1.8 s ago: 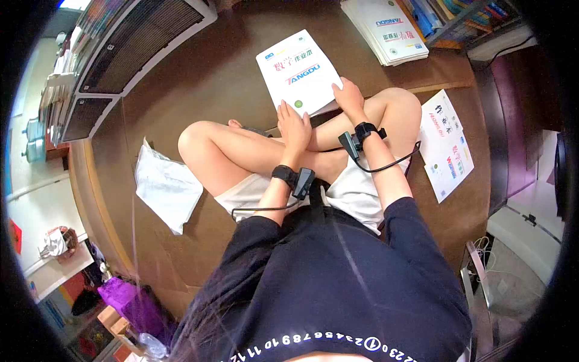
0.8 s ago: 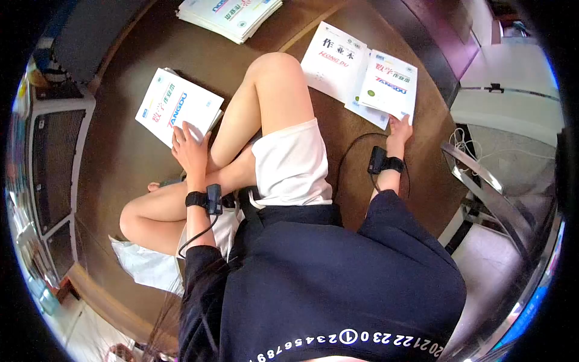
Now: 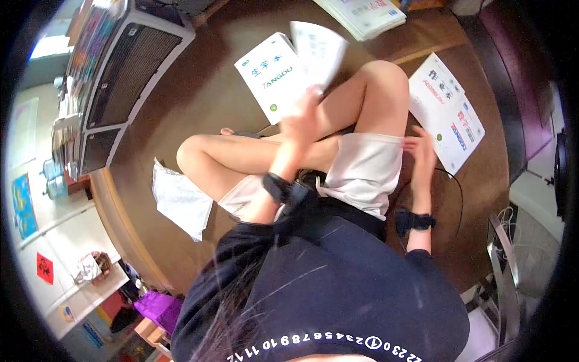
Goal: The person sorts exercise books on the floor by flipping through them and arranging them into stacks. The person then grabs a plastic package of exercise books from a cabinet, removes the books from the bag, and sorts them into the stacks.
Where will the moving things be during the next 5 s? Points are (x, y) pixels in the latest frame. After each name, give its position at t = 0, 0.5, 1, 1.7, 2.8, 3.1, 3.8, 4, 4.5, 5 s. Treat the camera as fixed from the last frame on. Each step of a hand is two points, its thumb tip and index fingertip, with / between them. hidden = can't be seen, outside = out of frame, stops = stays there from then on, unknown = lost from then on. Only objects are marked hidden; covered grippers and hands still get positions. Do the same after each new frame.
white TANGDU math exercise book: (317, 58) (380, 110) (477, 148) (460, 156) stops
white TANGDU character exercise book: (271, 77) (271, 77) (271, 77) (271, 77) (262, 76) (267, 75) (271, 77) (282, 76) (322, 38) (330, 45)
left hand: (311, 100)/(318, 89) (371, 164)/(381, 147) (309, 118)/(309, 102) (298, 109)/(290, 89) (253, 92)/(262, 91) (242, 95)/(254, 94) (278, 100)/(258, 87) (283, 102)/(266, 85) (294, 109)/(274, 89) (296, 107)/(281, 90)
right hand: (422, 140)/(419, 128) (398, 142)/(397, 131) (470, 169)/(466, 164) (447, 172)/(443, 170) (325, 72)/(327, 74) (305, 73)/(314, 71) (309, 73)/(313, 73) (311, 74)/(315, 70) (349, 45)/(349, 37) (353, 38)/(359, 32)

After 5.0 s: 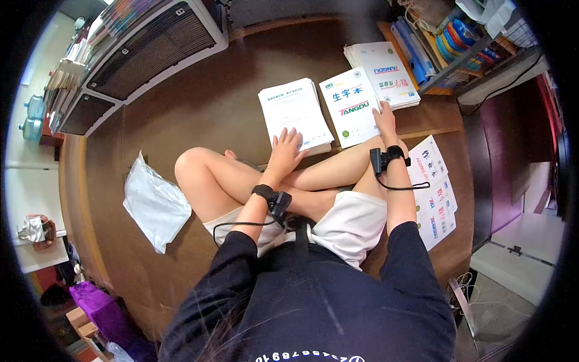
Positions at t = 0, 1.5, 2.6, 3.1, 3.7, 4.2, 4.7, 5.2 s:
white TANGDU math exercise book: (295, 116) (300, 122) (334, 115) (473, 200) (431, 228) (437, 211) (437, 205) (445, 200)
left hand: (307, 154)/(298, 134) (281, 149)/(284, 148) (309, 151)/(312, 153) (315, 153)/(317, 153) (302, 148)/(302, 148) (306, 151)/(306, 151) stops
right hand: (374, 107)/(379, 103) (346, 128)/(349, 128) (340, 156)/(340, 151) (466, 237)/(467, 231) (421, 249)/(422, 254) (425, 231)/(426, 235) (431, 226)/(432, 228) (417, 193)/(431, 188)

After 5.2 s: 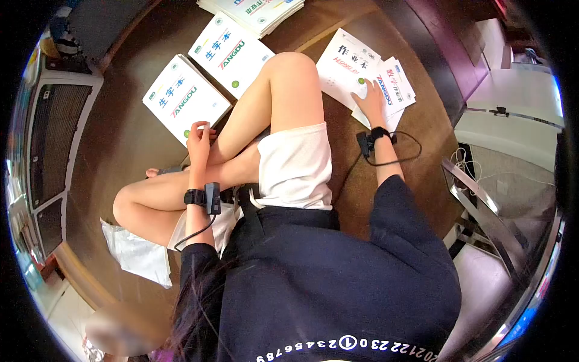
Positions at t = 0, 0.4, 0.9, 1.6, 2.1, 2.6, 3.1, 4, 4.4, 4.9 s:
white TANGDU math exercise book: (391, 88) (391, 93) (389, 99) (381, 108) (374, 108) stops
white TANGDU character exercise book: (185, 100) (185, 100) (185, 100) (185, 100) (185, 100) (185, 100) (188, 95) (215, 54) (234, 48) (232, 55)
left hand: (208, 125)/(207, 123) (208, 125)/(207, 123) (209, 125)/(207, 123) (208, 124)/(205, 122) (198, 124)/(192, 124) (207, 127)/(193, 117) (186, 126)/(186, 125) (204, 125)/(185, 118) (211, 126)/(188, 115) (198, 120)/(194, 116)
right hand: (354, 95)/(367, 82) (350, 98)/(357, 85) (358, 111)/(364, 98) (379, 76)/(390, 68) (308, 61)/(309, 48) (220, 102)/(227, 91) (201, 92)/(214, 97) (239, 59)/(239, 47) (258, 54)/(257, 43) (253, 57)/(258, 47)

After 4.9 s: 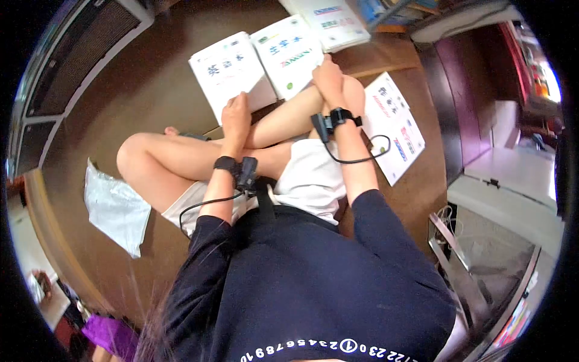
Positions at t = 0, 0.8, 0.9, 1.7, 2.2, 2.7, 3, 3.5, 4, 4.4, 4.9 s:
white HONGDU English exercise book: (232, 77) (228, 78) (228, 80) (255, 93) (263, 88) (310, 104) (410, 95) (407, 187) (412, 179) stops
left hand: (248, 100)/(244, 93) (249, 103)/(246, 102) (245, 99)/(242, 100) (220, 105)/(225, 104) (231, 105)/(228, 97) (305, 146)/(314, 132) (296, 129)/(298, 113) (255, 113)/(254, 93) (255, 112)/(252, 98) (250, 111)/(248, 105) (254, 113)/(249, 96)
right hand: (319, 67)/(325, 60) (305, 75)/(308, 70) (303, 74)/(307, 71) (300, 77)/(299, 66) (330, 58)/(323, 60) (320, 126)/(323, 117) (424, 127)/(425, 122) (395, 207)/(395, 208) (394, 199)/(398, 205) (409, 156)/(422, 151) (269, 100)/(274, 86)

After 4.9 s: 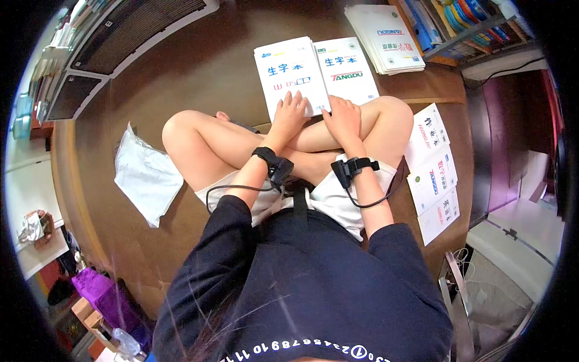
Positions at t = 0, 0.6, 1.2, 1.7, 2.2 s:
white character exercise book with blue logo: (291, 79) (291, 80) (297, 84) (312, 71) (350, 72)
right hand: (325, 108)/(331, 96) (323, 82)/(328, 102) (325, 91)/(332, 97) (345, 84)/(349, 76) (376, 78)/(383, 75)

